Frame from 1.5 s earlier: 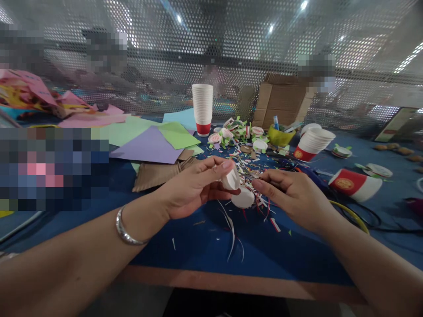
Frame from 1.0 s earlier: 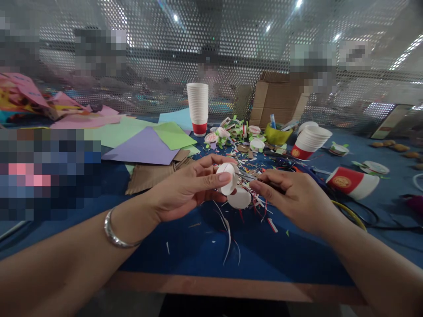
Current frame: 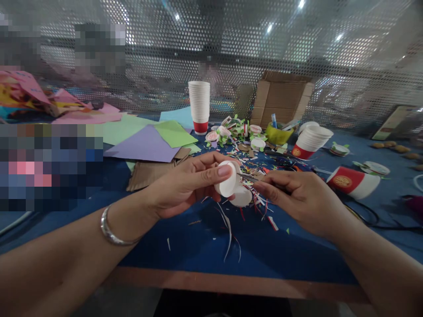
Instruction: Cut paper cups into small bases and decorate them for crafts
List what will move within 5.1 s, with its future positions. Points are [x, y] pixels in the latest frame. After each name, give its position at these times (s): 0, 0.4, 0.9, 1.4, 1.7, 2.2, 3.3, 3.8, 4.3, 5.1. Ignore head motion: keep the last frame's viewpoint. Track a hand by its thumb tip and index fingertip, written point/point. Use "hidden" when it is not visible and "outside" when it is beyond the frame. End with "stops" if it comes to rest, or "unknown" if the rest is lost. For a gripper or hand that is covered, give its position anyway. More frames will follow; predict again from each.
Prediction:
white paper cup base: [226, 180] [226, 183] [225, 189] [223, 194] [221, 195] [224, 191] [237, 210] [238, 206] [236, 197] [235, 189]
left hand: [235, 166]/[237, 169] [239, 162]/[231, 174] [244, 167]/[228, 182] [243, 171]/[226, 188] [242, 171]/[228, 187] [232, 171]/[234, 184] [254, 203]/[244, 200] [255, 204]/[244, 187] [250, 195]/[237, 182] [243, 185]/[227, 180]
right hand: [253, 185]/[262, 202] [252, 183]/[262, 200] [250, 186]/[260, 204] [250, 190]/[262, 209] [249, 191]/[263, 209] [251, 188]/[260, 205] [243, 198]/[252, 202] [248, 192]/[254, 197] [250, 181]/[253, 192] [251, 188]/[257, 199]

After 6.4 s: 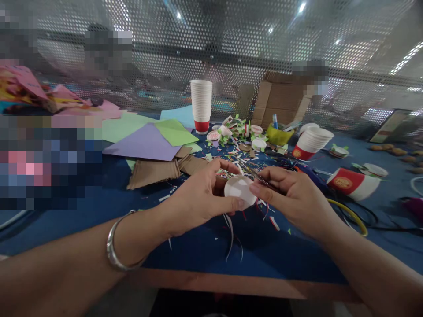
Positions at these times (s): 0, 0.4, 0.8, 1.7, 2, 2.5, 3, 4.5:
white paper cup base: [240, 192] [242, 189] [247, 193] [230, 172] [230, 173] [226, 171] [228, 172] [233, 181]
small metal snips: [260, 180] [261, 178] [263, 179] [253, 186] [252, 188] [253, 190] [254, 187] [273, 178]
left hand: [250, 204]/[239, 176] [253, 186]/[246, 184] [253, 202]/[247, 188] [241, 190]/[234, 158] [242, 191]/[236, 160] [234, 188]/[235, 159] [233, 188]/[236, 160] [243, 169]/[244, 189]
right hand: [248, 187]/[253, 191] [250, 185]/[253, 190] [251, 186]/[253, 191] [249, 190]/[259, 208] [248, 192]/[259, 211] [249, 193]/[256, 213] [252, 190]/[263, 210] [257, 183]/[263, 193]

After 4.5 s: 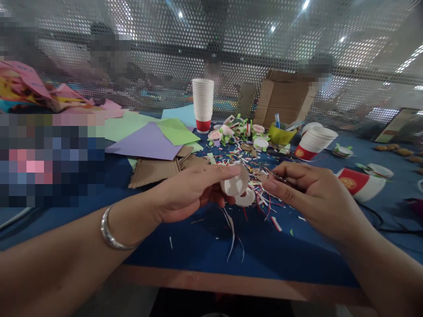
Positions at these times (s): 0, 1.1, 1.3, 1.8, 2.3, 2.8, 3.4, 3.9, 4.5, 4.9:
white paper cup base: [235, 180] [245, 208] [246, 208] [233, 190] [222, 181] [222, 183] [220, 185] [230, 190] [235, 197] [237, 193]
small metal snips: [275, 178] [270, 176] [271, 174] [265, 179] [256, 184] [253, 188] [257, 187] [259, 181] [263, 181] [263, 178]
left hand: [245, 168]/[246, 189] [265, 203]/[251, 208] [265, 203]/[251, 209] [247, 195]/[238, 193] [231, 185]/[223, 185] [227, 188]/[224, 188] [240, 190]/[232, 186] [249, 192]/[239, 188] [260, 201]/[248, 195] [254, 193]/[239, 183]
right hand: [258, 183]/[264, 193] [252, 195]/[259, 196] [256, 191]/[263, 196] [256, 187]/[255, 197] [251, 190]/[257, 203] [250, 192]/[258, 208] [254, 192]/[263, 213] [253, 185]/[261, 202] [248, 199]/[252, 203] [258, 181]/[256, 195]

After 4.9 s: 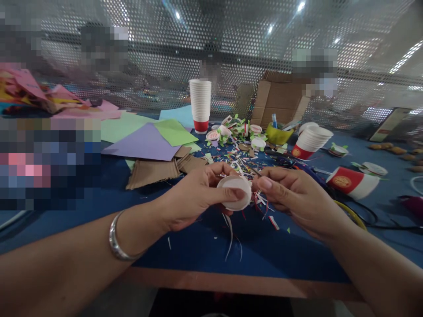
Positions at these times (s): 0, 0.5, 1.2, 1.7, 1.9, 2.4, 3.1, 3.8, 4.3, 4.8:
white paper cup base: [235, 193] [234, 186] [236, 192] [234, 187] [233, 186] [233, 180] [228, 186] [228, 189] [231, 186] [237, 209]
white paper cup base: [244, 199] [244, 199] [244, 199] [244, 199] [244, 199] [244, 199] [244, 199] [235, 177] [244, 171] [252, 175]
small metal snips: [260, 178] [253, 178] [253, 182] [254, 178] [262, 172] [261, 170] [269, 176] [262, 179] [268, 176] [268, 165]
left hand: [252, 192]/[237, 183] [250, 182]/[229, 177] [254, 194]/[230, 184] [252, 189]/[233, 180] [250, 185]/[232, 179] [243, 175]/[230, 173] [238, 185]/[236, 182] [232, 183]/[222, 190] [237, 178]/[226, 186] [246, 204]/[238, 188]
right hand: [255, 180]/[253, 195] [249, 184]/[256, 197] [252, 191]/[264, 204] [252, 185]/[264, 203] [258, 174]/[268, 194] [255, 171]/[258, 188] [252, 175]/[262, 186] [252, 183]/[252, 179] [251, 178]/[256, 178] [259, 171]/[263, 179]

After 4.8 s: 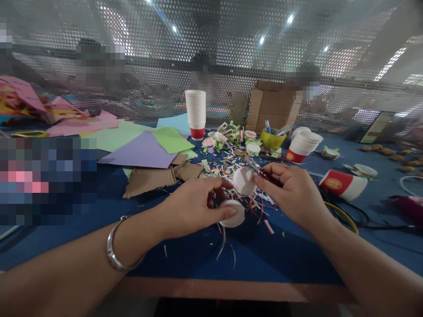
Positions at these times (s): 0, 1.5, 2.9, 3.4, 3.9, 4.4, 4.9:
white paper cup base: [245, 180] [227, 184] [229, 186] [227, 188] [226, 189] [228, 197] [228, 205]
small metal snips: [260, 170] [248, 181] [252, 180] [252, 180] [251, 182] [251, 181] [250, 187]
left hand: [240, 210]/[233, 193] [235, 182]/[236, 184] [235, 182]/[236, 188] [234, 185]/[236, 191] [232, 186]/[232, 191] [239, 195]/[241, 196] [242, 203]/[240, 208]
right hand: [252, 176]/[256, 184] [244, 187]/[256, 199] [249, 186]/[264, 201] [248, 188]/[263, 203] [246, 187]/[263, 202] [242, 189]/[248, 195] [241, 202]/[242, 199]

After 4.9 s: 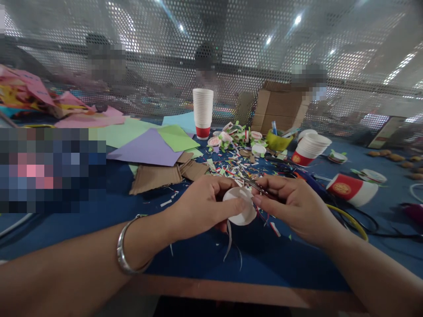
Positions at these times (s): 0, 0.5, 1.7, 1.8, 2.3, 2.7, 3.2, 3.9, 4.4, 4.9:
white paper cup base: [245, 211] [245, 211] [245, 211] [245, 211] [245, 211] [245, 211] [245, 211] [245, 211] [240, 175] [252, 187]
white paper cup base: [239, 205] [242, 209] [252, 217] [243, 201] [217, 174] [232, 211] [229, 202] [226, 200] [217, 178] [223, 184]
small metal snips: [259, 188] [259, 194] [277, 179] [276, 179] [262, 189] [260, 195] [258, 196] [257, 198] [257, 197] hidden
left hand: [251, 204]/[248, 208] [257, 207]/[253, 213] [262, 214]/[261, 214] [253, 196]/[253, 199] [228, 164]/[231, 170] [239, 215]/[239, 222] [238, 205]/[240, 211] [235, 204]/[237, 213] [231, 170]/[233, 167] [241, 175]/[243, 175]
right hand: [250, 202]/[250, 200] [254, 207]/[258, 207] [270, 189]/[271, 197] [267, 185]/[272, 195] [257, 193]/[257, 190] [257, 200]/[255, 193] [256, 201]/[256, 192] [256, 200]/[256, 195] [254, 200]/[261, 191] [248, 199]/[252, 177]

